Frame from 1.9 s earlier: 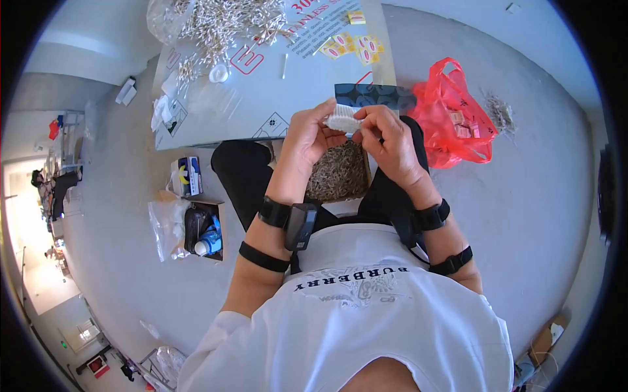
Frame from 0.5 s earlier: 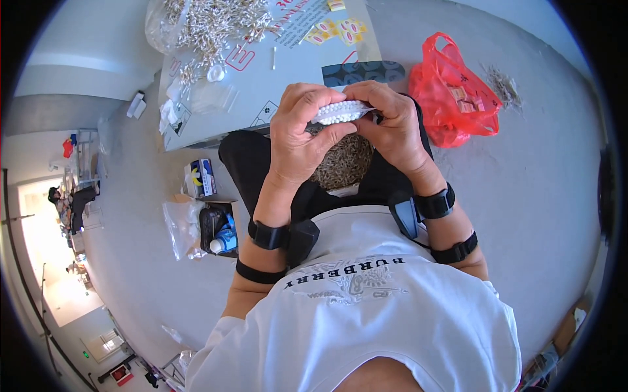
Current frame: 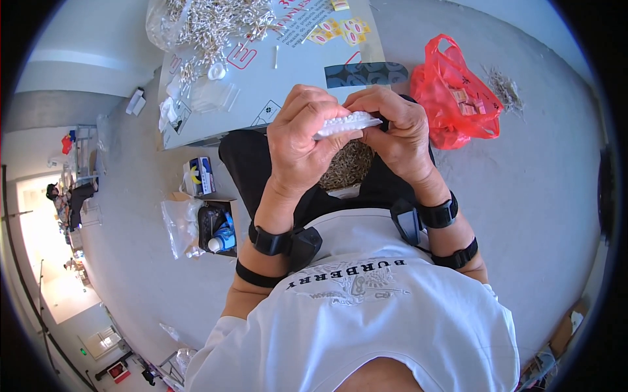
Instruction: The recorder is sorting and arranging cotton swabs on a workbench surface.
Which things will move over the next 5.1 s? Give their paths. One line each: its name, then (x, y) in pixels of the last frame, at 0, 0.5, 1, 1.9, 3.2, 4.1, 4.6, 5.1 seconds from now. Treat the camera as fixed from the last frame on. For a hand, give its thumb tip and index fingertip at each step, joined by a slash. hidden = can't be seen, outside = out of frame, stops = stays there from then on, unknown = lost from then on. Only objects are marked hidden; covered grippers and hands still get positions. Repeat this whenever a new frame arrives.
clear packet of cotton swabs: (348, 123) (353, 124) (336, 117) (353, 115) (349, 110) (357, 103) (356, 99) (351, 95)
left hand: (359, 132)/(342, 111) (353, 131)/(344, 109) (320, 90)/(333, 85) (373, 134)/(354, 96) (346, 119)/(340, 92) (346, 111)/(351, 92) (354, 104)/(353, 90) (350, 102)/(347, 90)
right hand: (355, 128)/(350, 108) (356, 130)/(356, 108) (364, 140)/(355, 124) (351, 136)/(351, 87) (363, 120)/(354, 96) (358, 106)/(355, 93) stops

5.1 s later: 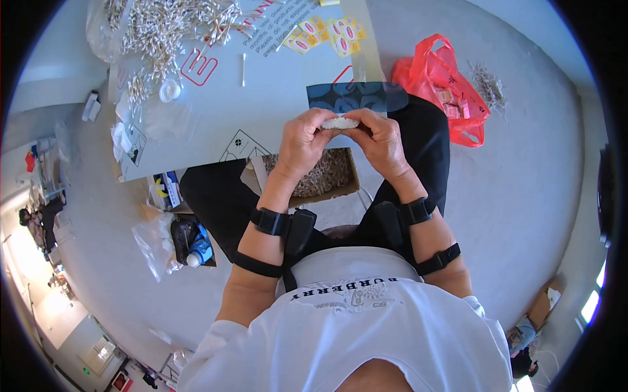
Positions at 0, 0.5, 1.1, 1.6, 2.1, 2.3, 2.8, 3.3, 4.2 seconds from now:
clear packet of cotton swabs: (339, 123) (423, 94) (454, 104) hidden hidden hidden hidden hidden hidden
small empty clear plastic bag: hidden hidden hidden hidden hidden hidden (194, 112) (239, 113) (355, 130)
left hand: (337, 132)/(334, 118) (323, 115)/(328, 119) (318, 125)/(321, 129) (177, 117)/(178, 118) (175, 87)/(176, 83) (193, 105)/(185, 109) (194, 116)/(191, 118) (313, 146)/(309, 140) (334, 143)/(336, 146)
right hand: (345, 132)/(347, 117) (432, 97)/(430, 101) (460, 108)/(459, 106) (396, 92)/(390, 87) (341, 117)/(337, 114) (346, 117)/(343, 115) (350, 103)/(349, 104) (321, 120)/(310, 127) (379, 124)/(368, 118)

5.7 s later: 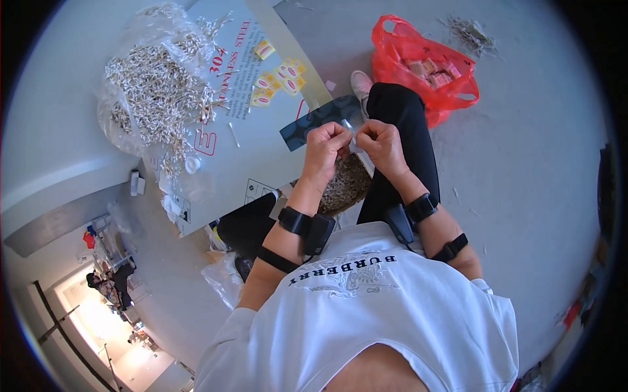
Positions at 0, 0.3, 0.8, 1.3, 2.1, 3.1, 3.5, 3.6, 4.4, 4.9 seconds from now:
small empty clear plastic bag: (351, 137) (360, 131) (363, 93) (367, 93) (362, 100) (346, 108) (349, 108) (351, 109) (337, 107) (337, 107)
left hand: (350, 131)/(347, 138) (350, 133)/(348, 134) (346, 91)/(348, 86) (348, 94)/(352, 91) (346, 92)/(351, 92) (322, 108)/(325, 105) (323, 111)/(318, 106) (303, 116)/(298, 113) (288, 176)/(284, 176) (237, 138)/(236, 137)
right hand: (357, 137)/(360, 139) (370, 124)/(374, 126) (376, 99)/(372, 105) (363, 100)/(362, 105) (364, 100)/(362, 104) (334, 128)/(345, 133) (344, 129)/(354, 136) (349, 132)/(358, 138) (305, 142)/(312, 141) (290, 161)/(289, 151)

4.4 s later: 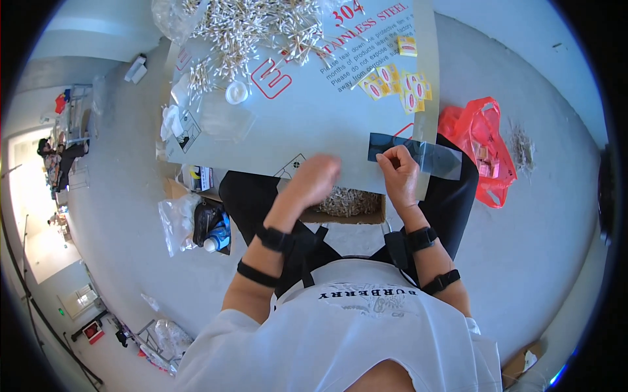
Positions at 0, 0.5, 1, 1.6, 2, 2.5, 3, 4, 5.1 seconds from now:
small bunch of loose cotton swabs: (304, 47) (304, 47) (311, 37) (295, 65) (306, 71) stops
left hand: (336, 173)/(332, 170) (311, 99)/(310, 98) (320, 57)/(300, 28) (294, 69)/(289, 64) (285, 59)/(284, 47) (302, 14)/(299, 22) (334, 174)/(329, 171) (330, 165)/(332, 162) (290, 127)/(290, 129)
right hand: (379, 156)/(387, 161) (353, 164)/(361, 154) (355, 177)/(357, 174) (372, 117)/(377, 113) (370, 114)/(378, 112) (370, 114)/(378, 111) (369, 109)/(375, 107) (372, 111)/(377, 109) (351, 103)/(353, 107)

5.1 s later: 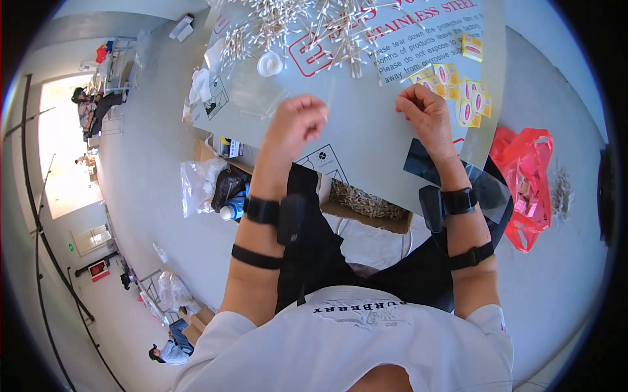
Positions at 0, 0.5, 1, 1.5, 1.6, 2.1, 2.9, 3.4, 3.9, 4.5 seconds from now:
small bunch of loose cotton swabs: (348, 51) (348, 51) (348, 51) (374, 65) (372, 68) (383, 67) (373, 76) (373, 76) (379, 85) (377, 96)
left hand: (324, 113)/(323, 116) (322, 94)/(320, 91) (351, 86)/(348, 80) (367, 83)/(351, 57) (370, 85)/(355, 55) (370, 66)/(366, 53) (352, 39)/(351, 39) (357, 184)/(355, 177) (356, 95)/(353, 85) (331, 93)/(346, 69)
right hand: (398, 99)/(400, 104) (390, 114)/(394, 112) (380, 125)/(377, 108) (412, 105)/(417, 98) (407, 108)/(408, 103) (401, 120)/(404, 112) (398, 111)/(403, 108) (394, 116)/(398, 108) (397, 113)/(397, 112) (395, 117)/(398, 116)

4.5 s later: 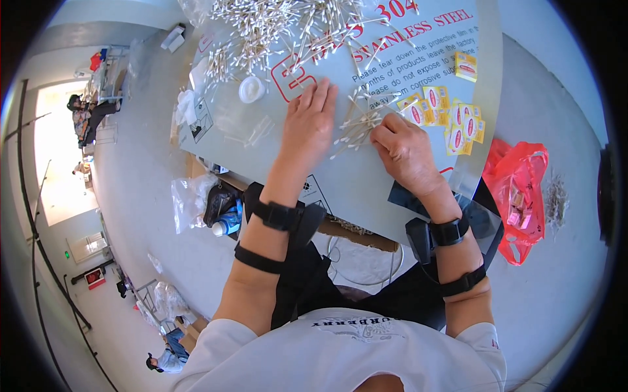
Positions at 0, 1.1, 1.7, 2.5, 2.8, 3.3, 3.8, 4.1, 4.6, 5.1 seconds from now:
white tissue: (185, 107) (185, 107) (190, 104) (321, 106) (361, 61) (347, 90) (336, 104) (336, 104) (342, 107) (404, 99)
loose bunch of yellow labels: (442, 117) (442, 117) (442, 117) (442, 117) (442, 117) (442, 117) (466, 111) (465, 99) (461, 92) (462, 100)
small bunch of loose cotton swabs: (361, 122) (337, 43) (331, 50) hidden hidden hidden hidden hidden hidden hidden
left hand: (314, 116)/(329, 91) (329, 62)/(328, 50) (193, 109)/(182, 105) (329, 124)/(327, 115) (363, 76)/(364, 66) (348, 115)/(345, 83) (430, 106)/(437, 83) (428, 89)/(436, 67) (349, 126)/(347, 102) (385, 108)/(394, 104)
right hand: (381, 142)/(383, 142) (414, 112)/(421, 113) (405, 143)/(407, 142) (461, 114)/(463, 116) (432, 119)/(436, 105) (458, 120)/(473, 101) (460, 127)/(478, 108) (461, 115)/(479, 96) (453, 110)/(465, 90) (475, 109)/(478, 102)

